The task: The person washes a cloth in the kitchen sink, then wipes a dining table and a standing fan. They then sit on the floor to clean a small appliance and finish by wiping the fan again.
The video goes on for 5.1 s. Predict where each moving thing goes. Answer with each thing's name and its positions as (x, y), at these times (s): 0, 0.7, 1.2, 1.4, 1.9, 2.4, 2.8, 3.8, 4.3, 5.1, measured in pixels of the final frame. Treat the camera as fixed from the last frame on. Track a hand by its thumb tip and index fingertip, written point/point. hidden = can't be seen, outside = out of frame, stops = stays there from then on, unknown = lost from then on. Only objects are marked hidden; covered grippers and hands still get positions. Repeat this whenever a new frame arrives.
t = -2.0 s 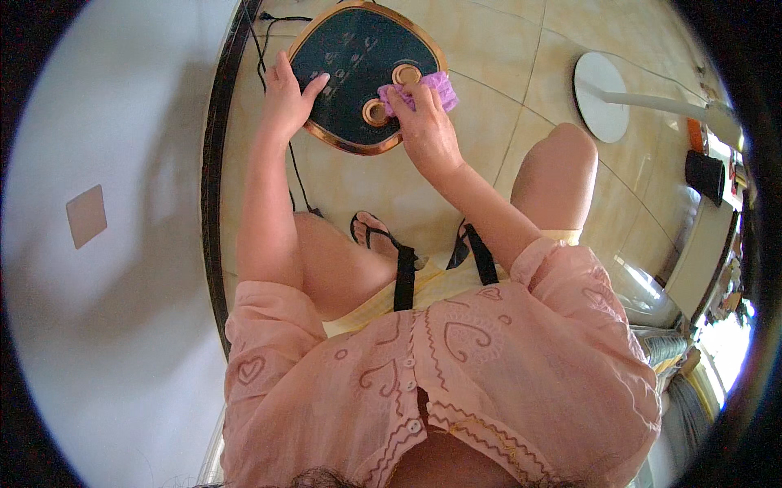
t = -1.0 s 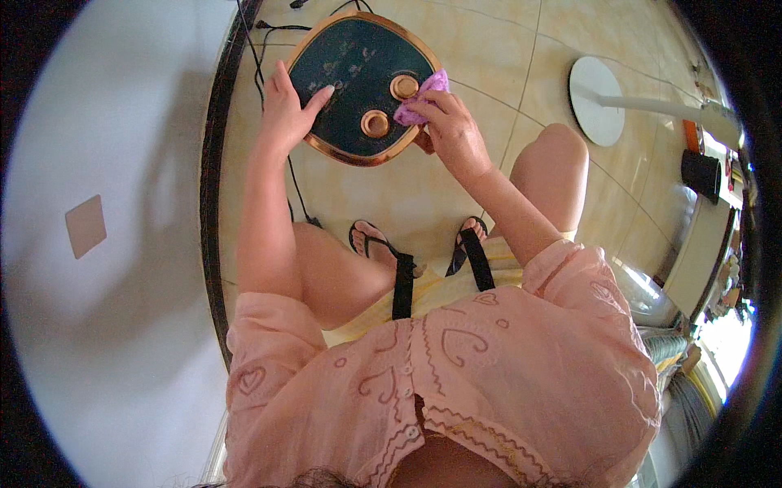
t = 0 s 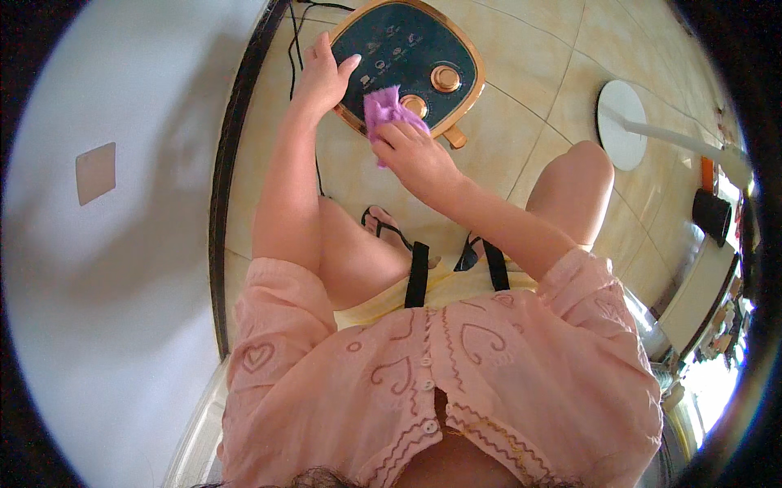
purple cleaning cloth: (390, 115) (355, 96) (382, 8) (427, 11) (469, 67) (466, 65) (465, 108) (472, 61) (482, 20) (404, 40)
left hand: (355, 57)/(324, 32) (290, 41)/(286, 46) (299, 32)/(305, 32) (340, 35)/(338, 27) (405, 61)/(403, 26) (396, 58)/(396, 25) unknown
right hand: (395, 156)/(383, 146) (359, 146)/(341, 128) (366, 37)/(354, 22) (418, 30)/(404, 13) (475, 89)/(470, 67) (464, 87)/(464, 71) (446, 120)/(463, 102) (464, 76)/(461, 52) (515, 23)/(494, 14) (464, 30)/(448, 21)

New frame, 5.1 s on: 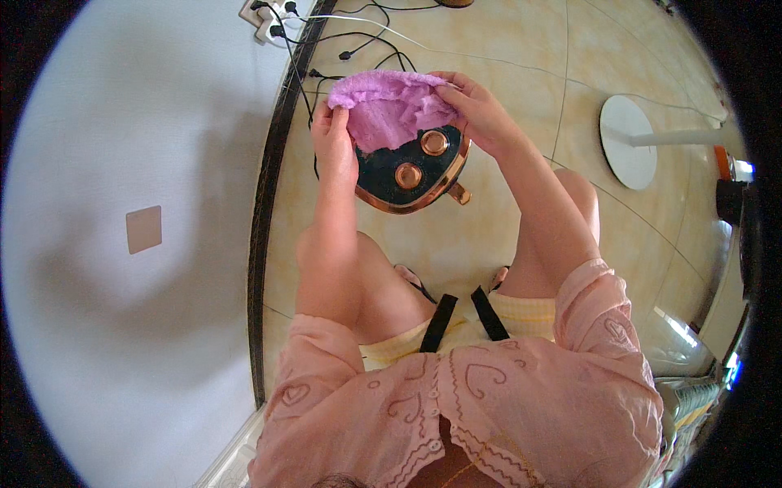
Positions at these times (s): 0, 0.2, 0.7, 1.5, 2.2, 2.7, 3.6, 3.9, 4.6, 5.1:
purple cleaning cloth: (390, 106) (396, 107) (388, 81) (319, 159) (428, 205) (430, 193) (467, 177) (465, 136) (434, 110) (450, 142)
left hand: (344, 99)/(347, 92) (363, 94)/(366, 81) (405, 103)/(400, 80) (310, 151)/(326, 139) (423, 207)/(422, 194) (421, 202)/(421, 194) (467, 178)/(463, 165) (473, 158)/(472, 129) (456, 161)/(463, 131) (461, 161)/(464, 129)
right hand: (440, 85)/(427, 79) (422, 98)/(409, 94) (437, 121)/(440, 90) (439, 116)/(440, 87) (436, 120)/(440, 93) (433, 119)/(436, 92) (459, 161)/(455, 165) (464, 136)/(470, 125) (441, 128)/(439, 109) (445, 161)/(446, 152)

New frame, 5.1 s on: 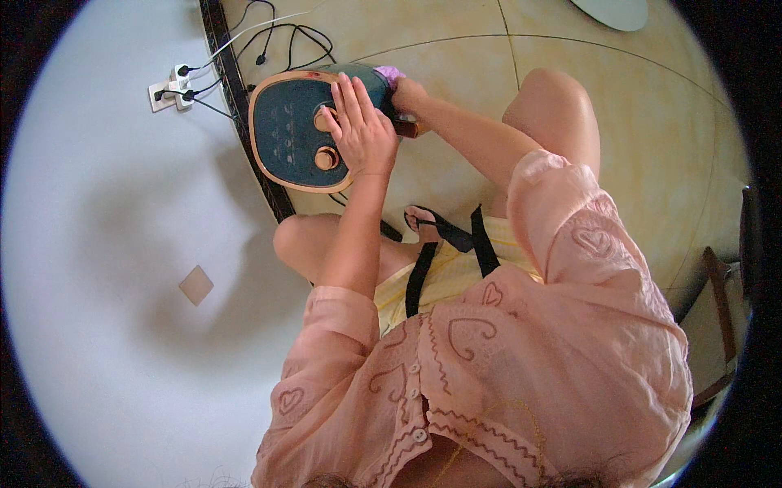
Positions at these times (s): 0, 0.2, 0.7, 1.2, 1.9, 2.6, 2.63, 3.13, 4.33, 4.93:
purple cleaning cloth: (389, 77) (351, 69) (323, 68) (317, 62) (273, 91) (403, 228) (431, 263) hidden hidden hidden
left hand: (376, 111)/(355, 82) (377, 113)/(357, 83) (286, 132)/(261, 121) (292, 131)/(267, 120) (297, 128)/(272, 117) (391, 228)/(374, 107) (460, 308)/(458, 122) unknown
right hand: (393, 98)/(392, 87) (371, 91)/(364, 70) (351, 71)/(340, 60) (326, 62)/(320, 61) (288, 78)/(271, 82) (418, 220)/(405, 118) (504, 376)/(453, 143) unknown

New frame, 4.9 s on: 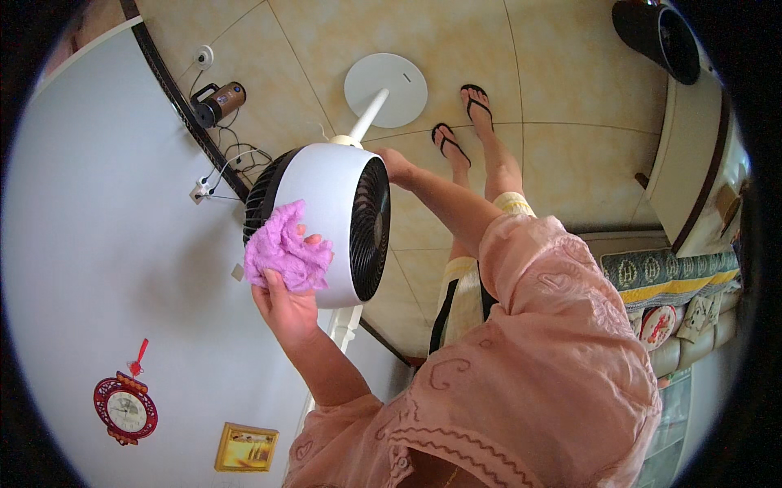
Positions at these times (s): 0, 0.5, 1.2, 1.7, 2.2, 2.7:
purple cleaning cloth: (287, 249) (286, 245) (283, 238) (333, 251) stops
left hand: (263, 270)/(268, 233) (262, 264)/(269, 226) (262, 253)/(269, 221) (344, 265)/(321, 231) (334, 259)/(324, 233) (327, 255)/(321, 230)
right hand: (362, 177)/(367, 165) (357, 174)/(362, 166) (360, 172)/(362, 154) (356, 167)/(362, 155) (354, 162)/(360, 148) (353, 161)/(359, 148)

